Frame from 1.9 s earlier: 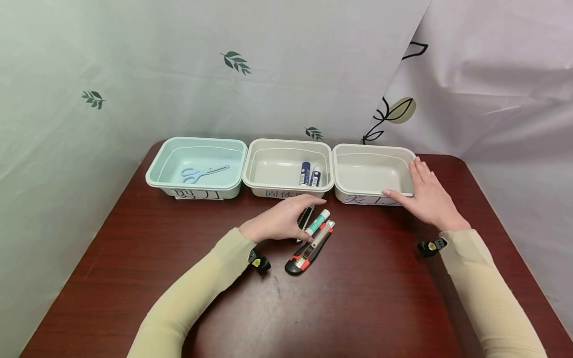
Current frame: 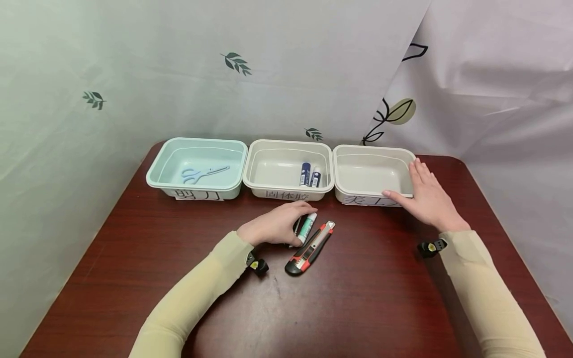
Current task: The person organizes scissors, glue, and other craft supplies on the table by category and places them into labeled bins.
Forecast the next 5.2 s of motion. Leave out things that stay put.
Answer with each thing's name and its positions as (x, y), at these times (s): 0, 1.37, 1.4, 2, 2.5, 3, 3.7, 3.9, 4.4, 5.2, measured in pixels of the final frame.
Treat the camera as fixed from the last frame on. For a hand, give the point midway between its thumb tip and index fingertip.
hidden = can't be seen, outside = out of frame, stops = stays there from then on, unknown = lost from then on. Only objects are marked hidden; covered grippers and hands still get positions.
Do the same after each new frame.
green and white glue stick: (306, 228) (301, 227) (301, 227) (298, 225) (297, 212) (299, 194) (296, 171) (296, 168) (292, 163) (297, 178)
left hand: (305, 227) (300, 228) (300, 228) (298, 226) (297, 212) (297, 194) (295, 171) (294, 166) (290, 161) (287, 161)

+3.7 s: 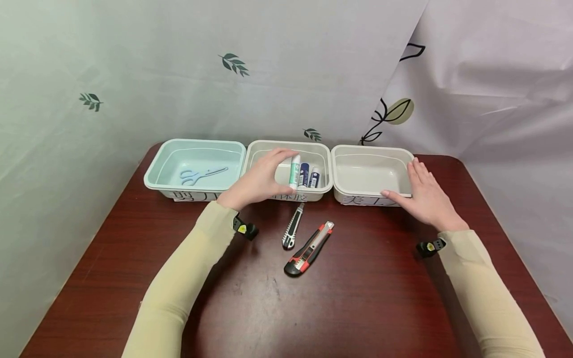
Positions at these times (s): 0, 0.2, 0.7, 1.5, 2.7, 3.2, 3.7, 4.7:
left hand: (293, 172) (292, 166) (288, 162) (286, 161) (285, 165) (292, 172) (295, 186) (289, 213)

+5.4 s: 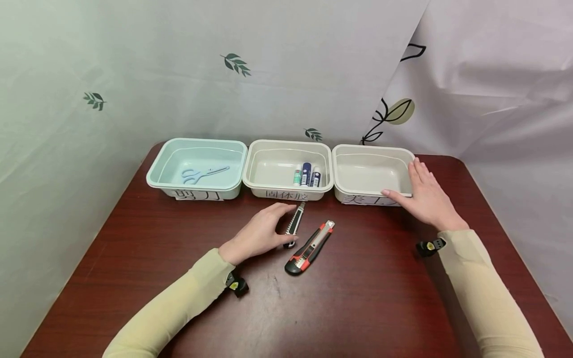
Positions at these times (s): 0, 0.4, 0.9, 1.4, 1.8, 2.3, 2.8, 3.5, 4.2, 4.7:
slim black and silver utility knife: (295, 224) (295, 222) (301, 221) (298, 219) (298, 218) (298, 217) (298, 216) (299, 217) (307, 214) (320, 201)
left hand: (293, 223) (296, 225) (297, 225) (289, 222) (289, 224) (289, 222) (288, 223) (289, 223) (297, 219) (310, 206)

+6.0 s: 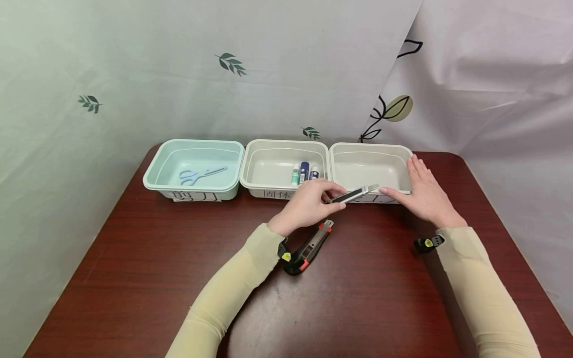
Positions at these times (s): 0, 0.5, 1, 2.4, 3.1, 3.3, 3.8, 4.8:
slim black and silver utility knife: (352, 195) (369, 173) (379, 158) (361, 176) stops
left hand: (343, 201) (362, 178) (372, 160) (364, 150) (360, 152) (358, 156) (354, 165) (351, 196)

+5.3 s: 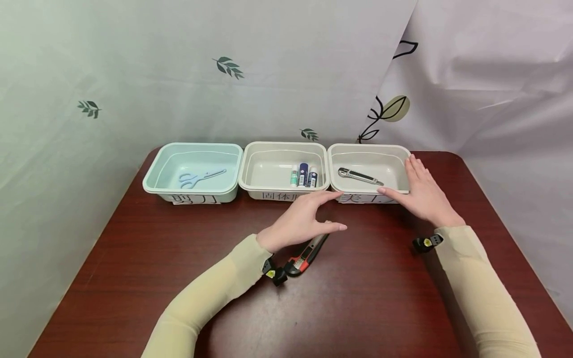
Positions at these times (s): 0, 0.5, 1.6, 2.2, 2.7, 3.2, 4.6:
large red and black utility knife: (309, 251) (309, 251) (309, 251) (310, 247) (310, 248) (311, 247) (316, 237)
left hand: (342, 211) (334, 223) (318, 241) (313, 248) (313, 249) (314, 249) (313, 241)

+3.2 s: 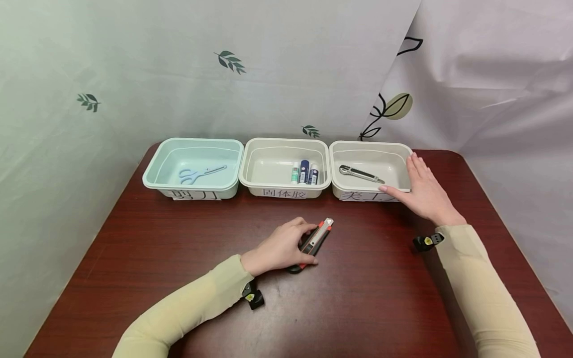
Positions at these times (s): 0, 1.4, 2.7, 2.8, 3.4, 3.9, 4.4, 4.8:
large red and black utility knife: (312, 245) (317, 235) (320, 226) (320, 224) (324, 214) (330, 202) (340, 187) (347, 171)
left hand: (315, 247) (313, 238) (315, 228) (315, 227) (319, 217) (327, 206) (336, 191) (344, 175)

